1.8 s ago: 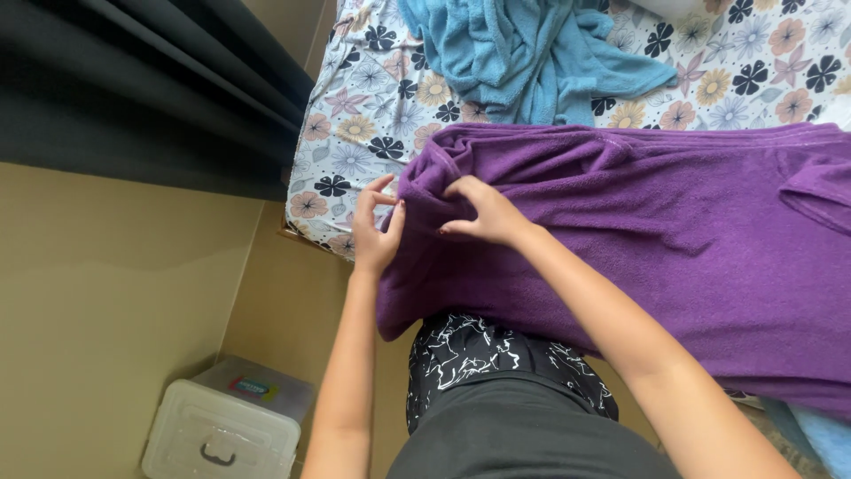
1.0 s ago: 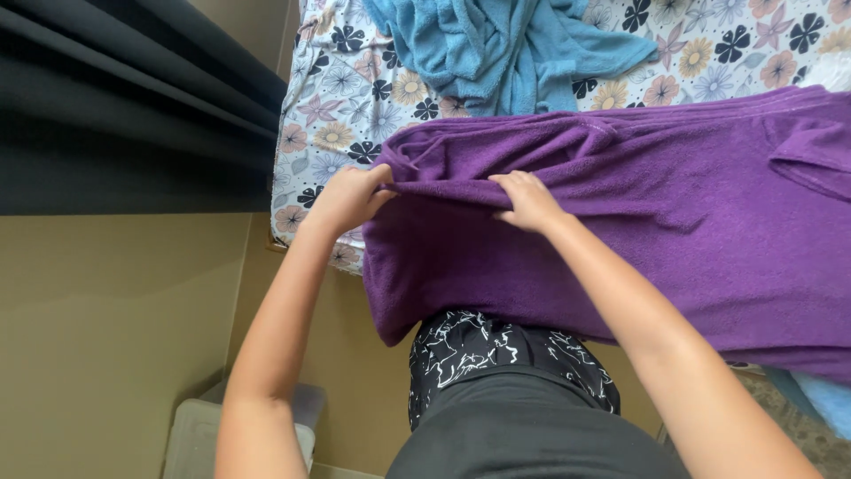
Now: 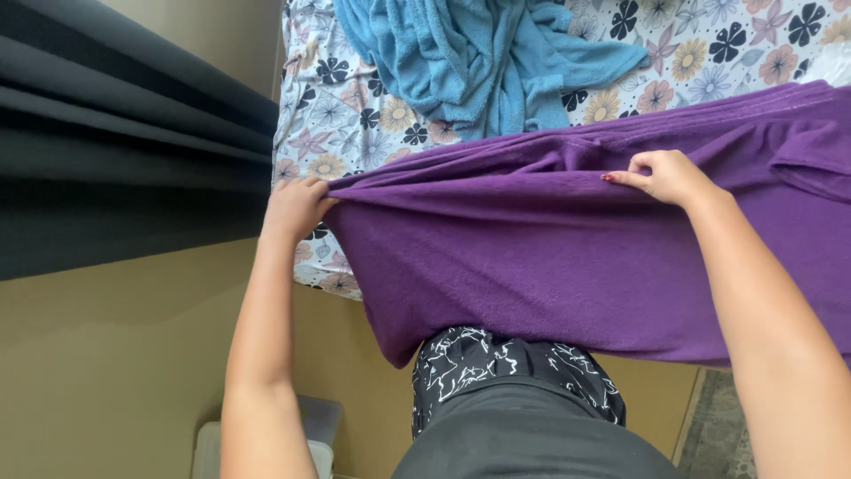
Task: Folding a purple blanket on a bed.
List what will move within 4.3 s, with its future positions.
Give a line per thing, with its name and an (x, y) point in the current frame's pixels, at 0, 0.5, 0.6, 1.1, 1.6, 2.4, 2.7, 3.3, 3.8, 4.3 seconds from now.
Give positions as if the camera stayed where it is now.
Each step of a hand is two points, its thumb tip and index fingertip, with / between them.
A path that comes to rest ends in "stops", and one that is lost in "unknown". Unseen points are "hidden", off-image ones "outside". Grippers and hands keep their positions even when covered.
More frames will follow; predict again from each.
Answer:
purple fleece blanket: (618, 239) (621, 231) (621, 229) (601, 213) (596, 223) (582, 232) (576, 239) (576, 237) (576, 237) (577, 252)
left hand: (339, 204)/(328, 195) (331, 182)/(325, 183) (330, 181)/(329, 177) (318, 184)/(306, 170) (308, 165)/(300, 165) (342, 319)/(341, 312) (349, 337)/(346, 326) (359, 348)/(383, 339) (351, 363)/(383, 335) (336, 316)/(357, 285)
right hand: (612, 179)/(635, 182) (626, 127)/(641, 128) (621, 140)/(629, 121) (617, 162)/(634, 142) (669, 119)/(689, 105) (546, 326)/(553, 318) (589, 333)/(615, 354) (577, 344)/(557, 349) (517, 358)/(509, 353) (461, 288)/(461, 266)

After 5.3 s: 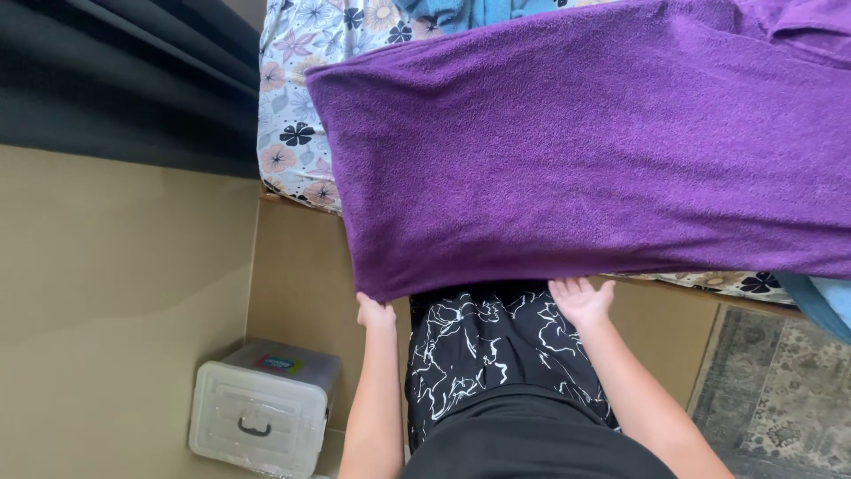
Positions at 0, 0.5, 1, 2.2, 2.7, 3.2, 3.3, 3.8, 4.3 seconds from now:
purple fleece blanket: (612, 144) (611, 144) (620, 154) (470, 121) (493, 74) (516, 100) (513, 111) (495, 111) (531, 116)
left hand: (356, 288)/(364, 284) (338, 220)/(333, 225) (348, 234)/(352, 230) (320, 245)/(312, 236) (234, 199)/(237, 211) (216, 207)/(218, 214) (224, 211)/(215, 212) (385, 224)/(377, 241) (528, 243)/(499, 233)
right hand: (618, 277)/(572, 265) (633, 249)/(618, 262) (519, 217)/(521, 214) (317, 3)/outside unknown

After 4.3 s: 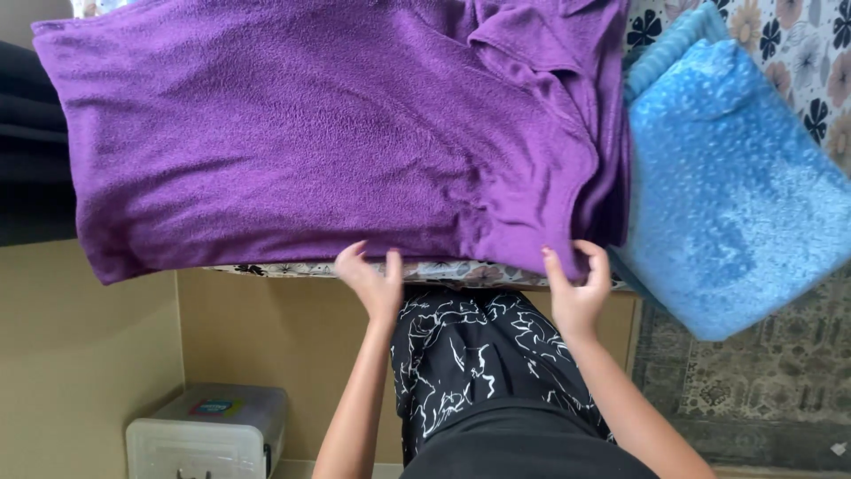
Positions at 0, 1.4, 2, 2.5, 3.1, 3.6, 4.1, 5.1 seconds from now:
purple fleece blanket: (352, 133) (370, 156) (370, 158) (340, 143) (314, 127) (330, 118) (350, 87) (366, 89)
left hand: (394, 253)/(363, 248) (342, 252)/(353, 248) (369, 274)/(334, 284) (444, 193)/(448, 171) (472, 104)/(457, 96) (438, 76)/(423, 64) (511, 0)/outside (562, 2)/outside
right hand: (553, 252)/(576, 244) (606, 263)/(601, 248) (631, 283)/(666, 286) (482, 143)/(478, 95) (486, 128)/(479, 112) (568, 32)/(577, 30) (511, 142)/(548, 108) (557, 240)/(559, 242)

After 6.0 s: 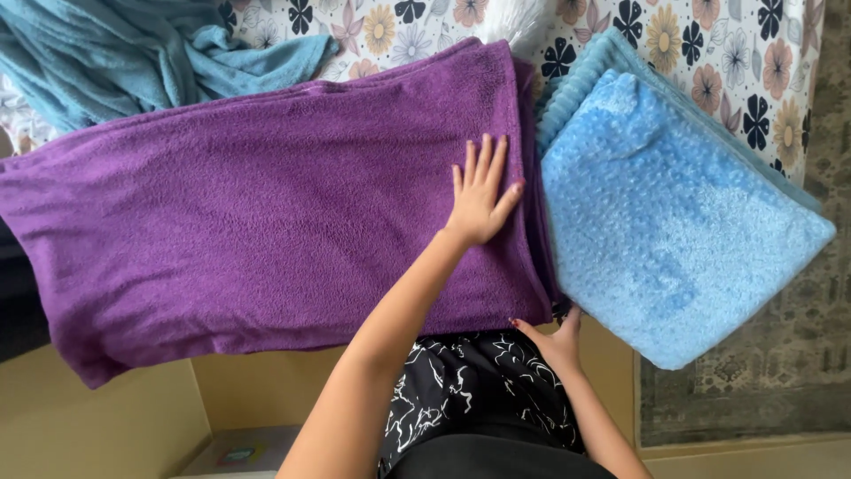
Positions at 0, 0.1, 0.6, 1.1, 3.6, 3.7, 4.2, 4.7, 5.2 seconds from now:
purple fleece blanket: (286, 213) (282, 221) (269, 255) (224, 326) (42, 429) (72, 380) (98, 327) (143, 298) (139, 318)
left hand: (520, 189)/(500, 142) (523, 219)/(503, 167) (478, 263)/(474, 215) (462, 370)/(411, 332) outside outside (103, 436)/(71, 454) (56, 353)/(57, 349) (39, 354)/(73, 338)
right hand: (521, 318)/(570, 293) (517, 320)/(564, 291) (513, 331)/(527, 301) (441, 356)/(453, 317) outside unknown

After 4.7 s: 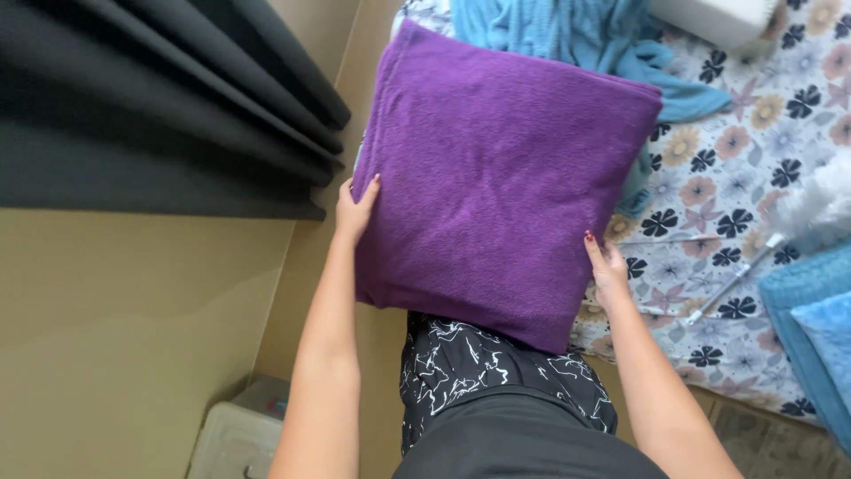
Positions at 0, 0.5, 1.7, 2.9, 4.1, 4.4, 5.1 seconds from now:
purple fleece blanket: (499, 186) (497, 202) (585, 184) (535, 237) (533, 245) (533, 259) (552, 260)
left hand: (376, 181)/(351, 176) (388, 173)/(380, 177) (379, 120)/(388, 108) (426, 200)/(409, 202) (429, 179)/(410, 186) (416, 170)/(410, 184) (503, 221)/(491, 183)
right hand: (592, 237)/(596, 234) (598, 239)/(581, 238) (790, 221)/(790, 175) (645, 287)/(652, 285) (650, 260)/(652, 264) (670, 278)/(663, 275) (603, 254)/(630, 237)

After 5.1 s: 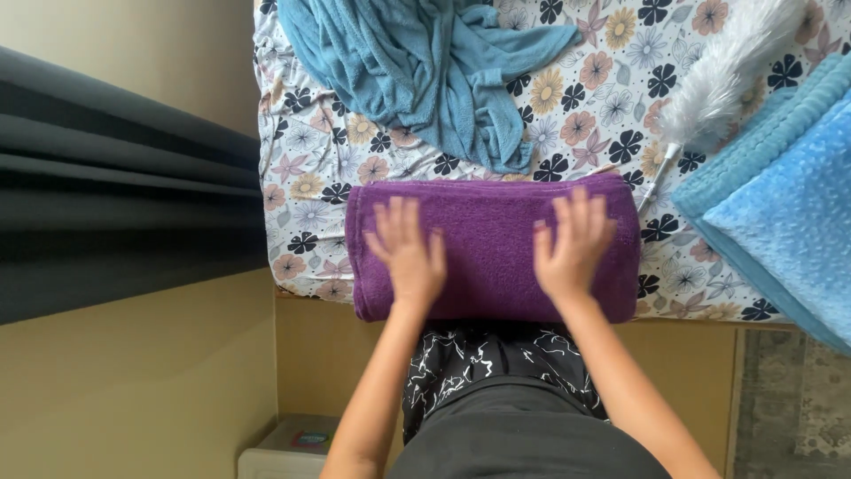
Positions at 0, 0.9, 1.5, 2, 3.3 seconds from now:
purple fleece blanket: (492, 250) (492, 242) (490, 254) (493, 253) (616, 257)
left hand: (432, 230)/(403, 201) (411, 227)/(379, 201) (410, 230)/(378, 205) (368, 241)/(349, 248) (493, 190)/(475, 180)
right hand: (542, 226)/(561, 200) (574, 237)/(598, 211) (563, 245)/(588, 220) (613, 237)/(632, 231) (763, 300)/(744, 285)

